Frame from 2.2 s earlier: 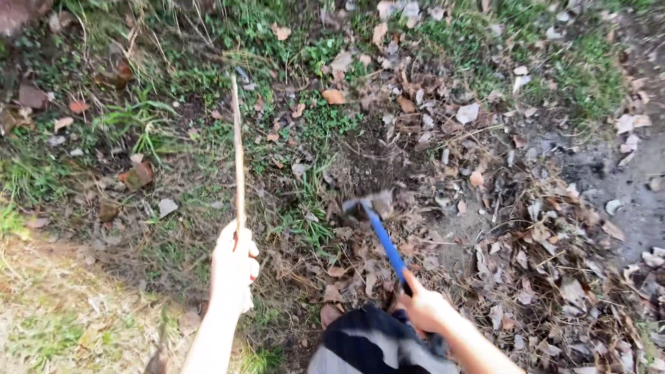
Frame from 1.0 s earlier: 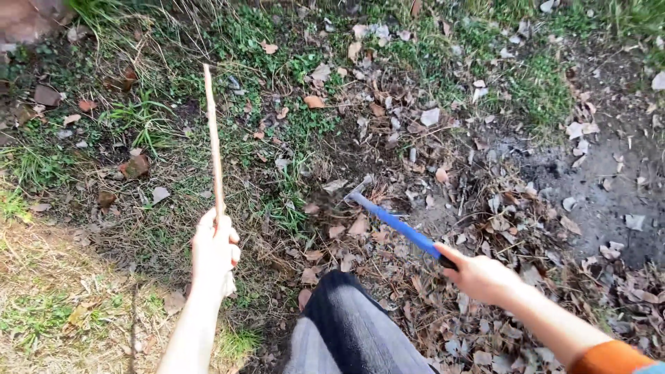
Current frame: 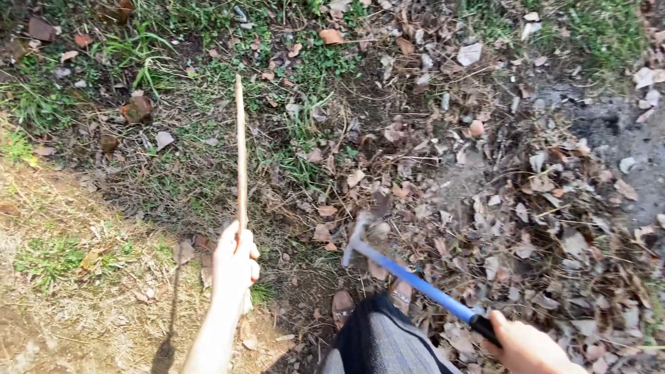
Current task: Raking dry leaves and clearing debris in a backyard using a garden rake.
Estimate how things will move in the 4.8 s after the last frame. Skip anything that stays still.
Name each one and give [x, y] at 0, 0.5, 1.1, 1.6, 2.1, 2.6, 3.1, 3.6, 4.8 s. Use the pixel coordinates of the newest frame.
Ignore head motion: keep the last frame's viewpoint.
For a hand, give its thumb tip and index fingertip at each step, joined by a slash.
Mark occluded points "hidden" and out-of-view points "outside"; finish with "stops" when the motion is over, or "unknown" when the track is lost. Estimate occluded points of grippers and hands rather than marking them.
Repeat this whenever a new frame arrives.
blue-handled garden rake: [431, 292] [363, 226] [447, 286] [427, 254] [533, 299] [373, 233] [502, 294] [354, 263] [408, 218]
wooden stick: [242, 189] [245, 199] [239, 193] [248, 190] [260, 189] [270, 186] [274, 179] [302, 171] [316, 149]
pile of dry leaves and debris: [556, 234] [556, 234] [556, 234] [556, 234] [543, 234] [564, 214] [566, 243] [570, 235] [570, 235]
left hand: [245, 231]/[245, 219] [252, 237]/[248, 227] [250, 235]/[247, 225] [253, 229]/[251, 222] [266, 228]/[265, 220] [274, 230]/[270, 220] [272, 219]/[270, 213] [300, 213]/[296, 204] [315, 185]/[314, 181]
right hand: [481, 342]/[495, 328] [408, 260]/[422, 263] [528, 330]/[538, 318] [483, 288]/[497, 286] [582, 366]/[598, 359] [410, 263]/[421, 255] [547, 344]/[567, 350] [400, 296]/[407, 296] [439, 270]/[449, 275]

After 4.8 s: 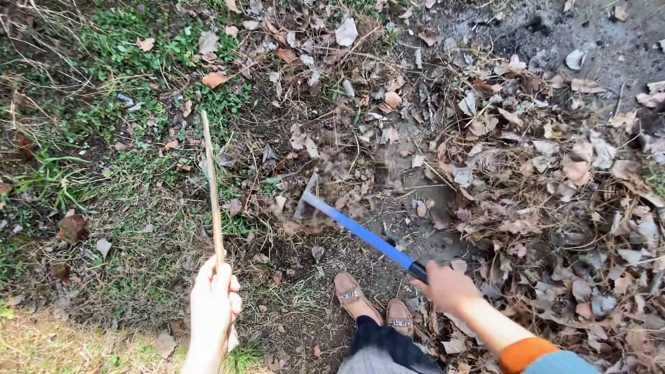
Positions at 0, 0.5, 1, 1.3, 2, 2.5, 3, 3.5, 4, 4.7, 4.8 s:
blue-handled garden rake: [369, 237] [565, 295] [510, 188] [435, 174] [421, 175] [426, 173] [413, 171] [433, 182] [461, 188] [461, 179] [465, 181]
wooden stick: [217, 226] [223, 227] [400, 194] [408, 172] [417, 165] [504, 161] [491, 168] [495, 174] [523, 214] [495, 190] [497, 192]
pile of dry leaves and debris: [540, 192] [564, 209] [653, 221] stops
left hand: [227, 264]/[232, 256] [228, 261]/[215, 239] [414, 204]/[416, 209] [432, 190]/[410, 208] [430, 223]/[425, 212] [428, 210]/[419, 210] [415, 211]/[408, 211] [425, 230]/[416, 228] [450, 237]/[437, 233] [465, 225]/[455, 223] [472, 224]/[463, 222]
right hand: [417, 282]/[433, 281] [592, 357]/outside [521, 204]/[499, 217] [429, 205]/[426, 217] [420, 252]/[440, 249] [514, 199]/[510, 178] [503, 204]/[496, 183] [510, 217]/[503, 187] [540, 254]/[533, 229] [504, 232]/[501, 205] [504, 230]/[500, 204]

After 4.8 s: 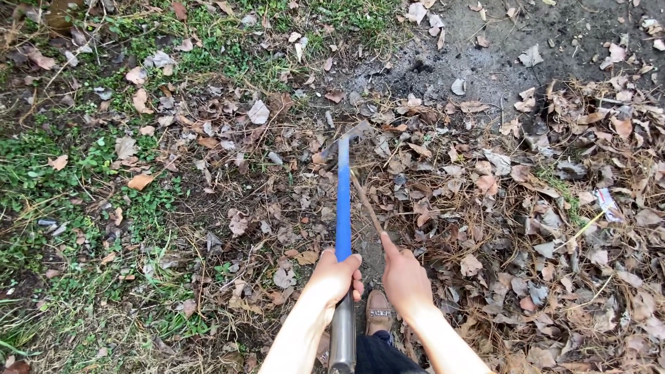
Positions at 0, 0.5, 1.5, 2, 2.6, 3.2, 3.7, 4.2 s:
blue-handled garden rake: [343, 223] [333, 227] [310, 224] [308, 225] [314, 220] [311, 228] [322, 250] [318, 249]
wooden stick: [376, 223] [430, 246] [381, 241] [384, 235] [344, 239] [354, 235] [364, 260] [365, 259]
left hand: [358, 258]/[352, 258] [354, 266]/[352, 268] [336, 250]/[332, 257] [333, 248]/[328, 255] [340, 241]/[351, 244] [337, 259]/[339, 263] [337, 288]/[336, 288] [333, 284]/[331, 287]
right hand: [389, 254]/[384, 232] [437, 269]/[434, 264] [385, 270]/[385, 264] [397, 271]/[396, 266] [363, 323]/[357, 322] [362, 223]/[369, 208] [395, 162]/[396, 153] [379, 183]/[382, 172]

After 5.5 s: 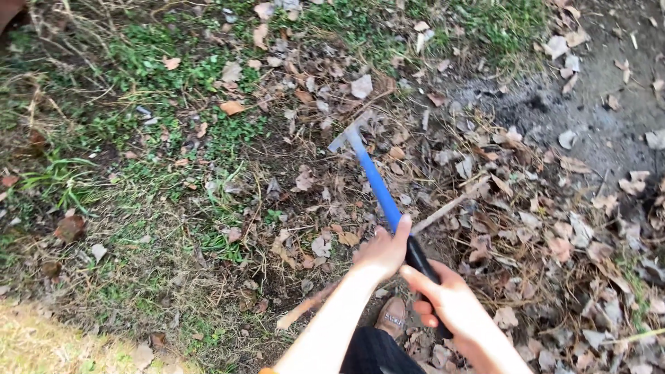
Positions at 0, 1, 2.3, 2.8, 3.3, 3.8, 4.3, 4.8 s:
blue-handled garden rake: [387, 203] [367, 300] [464, 262] [338, 253] [347, 247] [357, 240] [585, 187] [421, 172]
wooden stick: [418, 229] [194, 306] [200, 298] [206, 294] [207, 298] [200, 297] [187, 279] [172, 250]
pile of dry leaves and debris: [530, 255] [530, 255] [530, 255] [530, 255] [515, 235] [490, 202] [517, 210] [518, 195]
left hand: [405, 217]/[388, 242] [195, 310]/[198, 303] [204, 290]/[210, 292] [211, 296]/[214, 293] [211, 295]/[213, 291] [207, 296]/[208, 290] [194, 284]/[199, 282] [181, 260]/[185, 254]
right hand: [402, 270]/[413, 282] [443, 318]/[445, 298] [498, 294]/[505, 283] [407, 253]/[396, 241] unknown

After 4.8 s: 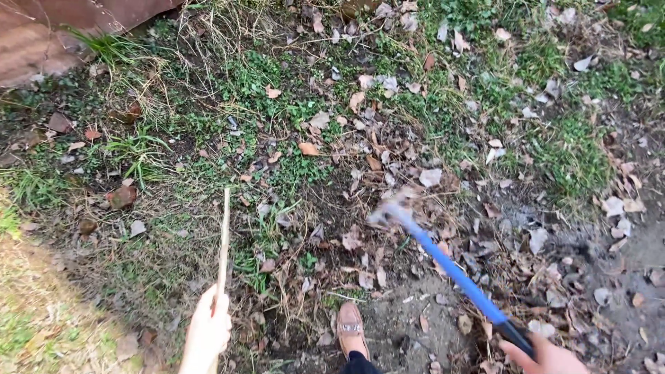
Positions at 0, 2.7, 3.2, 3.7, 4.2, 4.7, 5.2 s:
blue-handled garden rake: [459, 276] [369, 250] [557, 366] [516, 299] [339, 210] [585, 334] [480, 288]
wooden stick: [221, 283] [293, 231] [285, 230] [297, 220] [296, 204] [295, 203] [322, 205]
pile of dry leaves and debris: [540, 327] [540, 327] [533, 344] [561, 318] [561, 318] [563, 329] [589, 337]
left hand: [227, 296]/[230, 289] [299, 240]/[294, 226] [293, 237]/[283, 221] [303, 232]/[296, 219] [301, 211]/[293, 201] [299, 209]/[292, 201] [326, 210]/[328, 205]
right hand: [513, 339]/[519, 347] [408, 296]/[418, 294] outside [548, 372]/outside [367, 242]/[380, 242] [585, 370]/outside [520, 352]/[538, 363]

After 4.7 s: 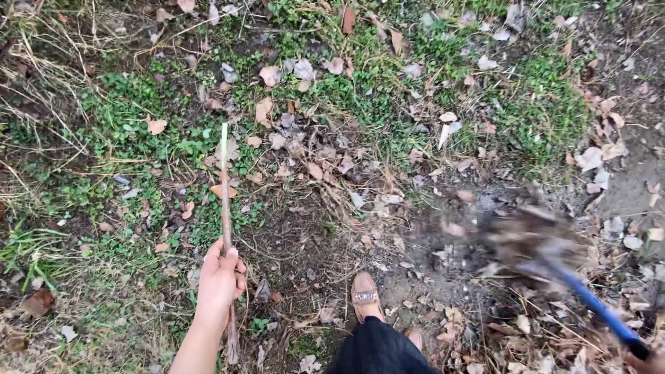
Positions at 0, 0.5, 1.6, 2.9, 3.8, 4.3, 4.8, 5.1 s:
blue-handled garden rake: [592, 301] [471, 275] hidden hidden [231, 161] [393, 220] [457, 215] [266, 122]
wooden stick: [228, 241] [261, 238] [274, 212] [259, 211] [163, 214] [157, 210] [178, 210] [171, 205]
pile of dry leaves and debris: [566, 296] [601, 322] hidden hidden [499, 206] stops
left hand: [233, 251]/[226, 236] [266, 245]/[271, 233] [282, 223]/[284, 213] [269, 225]/[272, 214] [177, 236]/[184, 225] [170, 230]/[176, 218] [192, 232]/[197, 221] [183, 228]/[187, 218]
right hand: [595, 345]/[607, 355] [524, 350]/[544, 352] unknown

